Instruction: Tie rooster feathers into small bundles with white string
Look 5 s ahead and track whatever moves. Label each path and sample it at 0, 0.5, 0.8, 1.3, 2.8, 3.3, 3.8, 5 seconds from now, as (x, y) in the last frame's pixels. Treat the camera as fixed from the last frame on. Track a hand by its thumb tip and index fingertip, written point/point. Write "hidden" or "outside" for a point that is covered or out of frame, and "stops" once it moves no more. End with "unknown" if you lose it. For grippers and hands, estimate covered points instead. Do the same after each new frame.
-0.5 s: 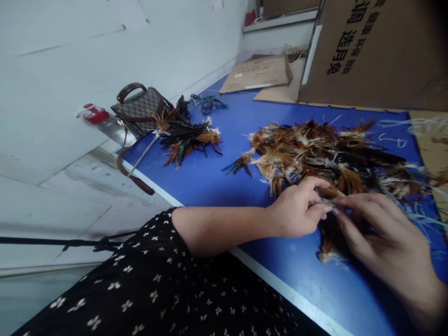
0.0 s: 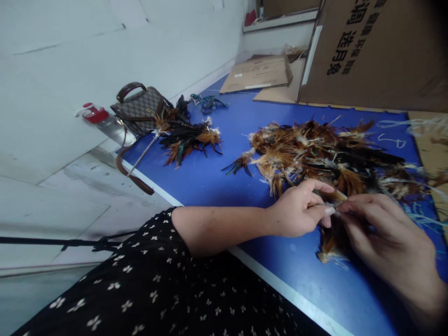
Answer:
small brown feather bundle: (332, 203) (333, 199) (336, 200) (341, 209) (309, 194) (308, 190) (323, 201) (331, 214)
brown feather tuft: (330, 245) (330, 245) (330, 245) (330, 245) (330, 245) (332, 207) (332, 207) hidden
left hand: (340, 218)/(336, 193) (336, 207)/(331, 185) (335, 210)/(338, 187) unknown
right hand: (341, 212)/(339, 215) (344, 212)/(346, 208) (341, 209)/(341, 207) (343, 209)/(344, 213) (349, 241)/(325, 229) (343, 212)/(339, 209) (340, 212)/(334, 204) (366, 202)/(364, 204)

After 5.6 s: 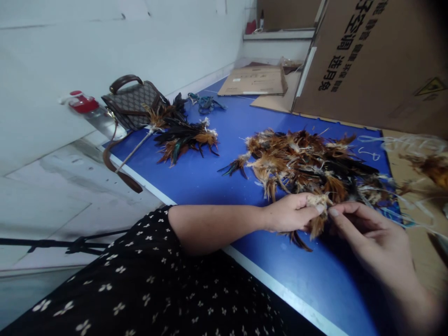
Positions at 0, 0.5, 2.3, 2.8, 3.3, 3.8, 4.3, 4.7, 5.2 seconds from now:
small brown feather bundle: (316, 213) (315, 213) (310, 222) (310, 228) (310, 221) (311, 220) (311, 220) (312, 223) (313, 230)
left hand: (346, 213)/(320, 213) (329, 215)/(319, 218) unknown
right hand: (328, 210)/(330, 211) (327, 211)/(329, 214) (321, 217)/(321, 217) (320, 224)/(320, 224) (341, 217)/(347, 225) (325, 218)/(327, 222) (326, 214)/(327, 214) (321, 218)/(325, 218) (323, 225)/(329, 228)

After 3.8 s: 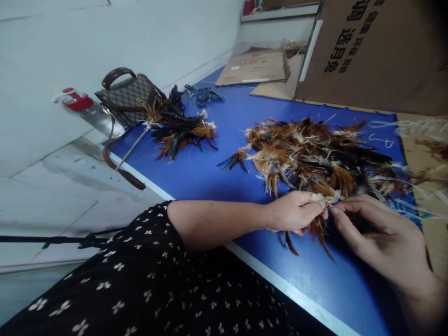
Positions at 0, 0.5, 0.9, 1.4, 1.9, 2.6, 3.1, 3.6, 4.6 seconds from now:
small brown feather bundle: (316, 214) (316, 214) (317, 217) (318, 225) (322, 228) (320, 216) (317, 219) (319, 219) (326, 208)
left hand: (327, 205)/(324, 216) (328, 211)/(321, 219) (327, 217)/(316, 222) (327, 228)/(315, 229) (324, 238)/(314, 235) (338, 213)/(333, 223) (358, 223)/(330, 230) (362, 233)/(315, 232) (354, 207)/(329, 218)
right hand: (332, 212)/(333, 216) (333, 208)/(333, 207) (327, 211)/(331, 212) (329, 219)/(336, 222) (358, 214)/(371, 216) (342, 214)/(333, 206) (338, 214)/(324, 195) (334, 222)/(320, 199) (340, 210)/(329, 191)

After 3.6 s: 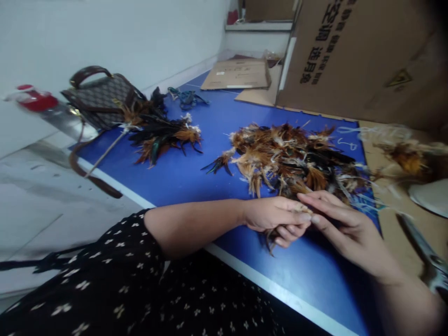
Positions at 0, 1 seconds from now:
small brown feather bundle: (297, 216) (302, 206)
left hand: (331, 226)/(293, 228) (324, 203)/(305, 214)
right hand: (310, 218)/(297, 198) (315, 207)/(304, 190)

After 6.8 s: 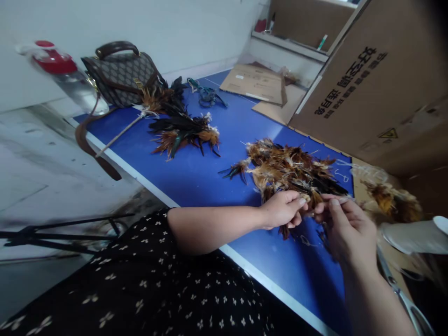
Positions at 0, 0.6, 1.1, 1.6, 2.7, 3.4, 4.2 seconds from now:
small brown feather bundle: (301, 205) (299, 211) (301, 214) (299, 216) (299, 228) (304, 214) (303, 214)
white string: (336, 198) (327, 208) (330, 206) (316, 220) hidden hidden hidden
left hand: (308, 199)/(304, 208) (307, 208)/(301, 216) (318, 216)/(299, 221) (309, 218)/(299, 222) (299, 232)/(292, 235) (318, 219)/(306, 220) (319, 220)/(305, 221)
right hand: (330, 197)/(320, 197) (335, 216)/(330, 231) (307, 224)/(305, 207) (315, 227)/(310, 229) (315, 226)/(311, 227) (312, 221)/(309, 210) (308, 222)/(310, 206)

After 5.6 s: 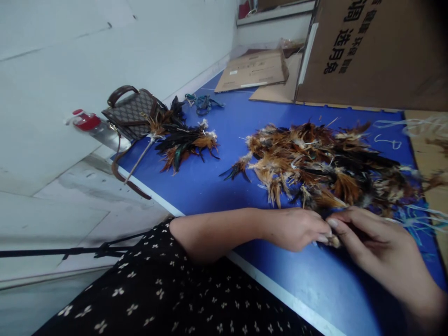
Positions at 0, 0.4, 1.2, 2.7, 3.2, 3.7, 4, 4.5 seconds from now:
small brown feather bundle: (329, 239) (322, 211) (318, 198) (319, 206) (327, 203) stops
white string: hidden hidden (341, 210) (368, 214) (377, 221) stops
left hand: (328, 241)/(315, 244) (339, 218)/(316, 215) (336, 204)/(310, 207) (313, 211)/(314, 214) (328, 211)/(322, 216) (325, 202)/(320, 212) (333, 201)/(324, 207) (327, 202)/(335, 198)
right hand: (330, 223)/(327, 226) (329, 218)/(330, 228) (319, 218)/(315, 229) (319, 225)/(320, 231) (327, 214)/(325, 220) (320, 213)/(321, 231) (324, 210)/(322, 222) (319, 213)/(318, 225)

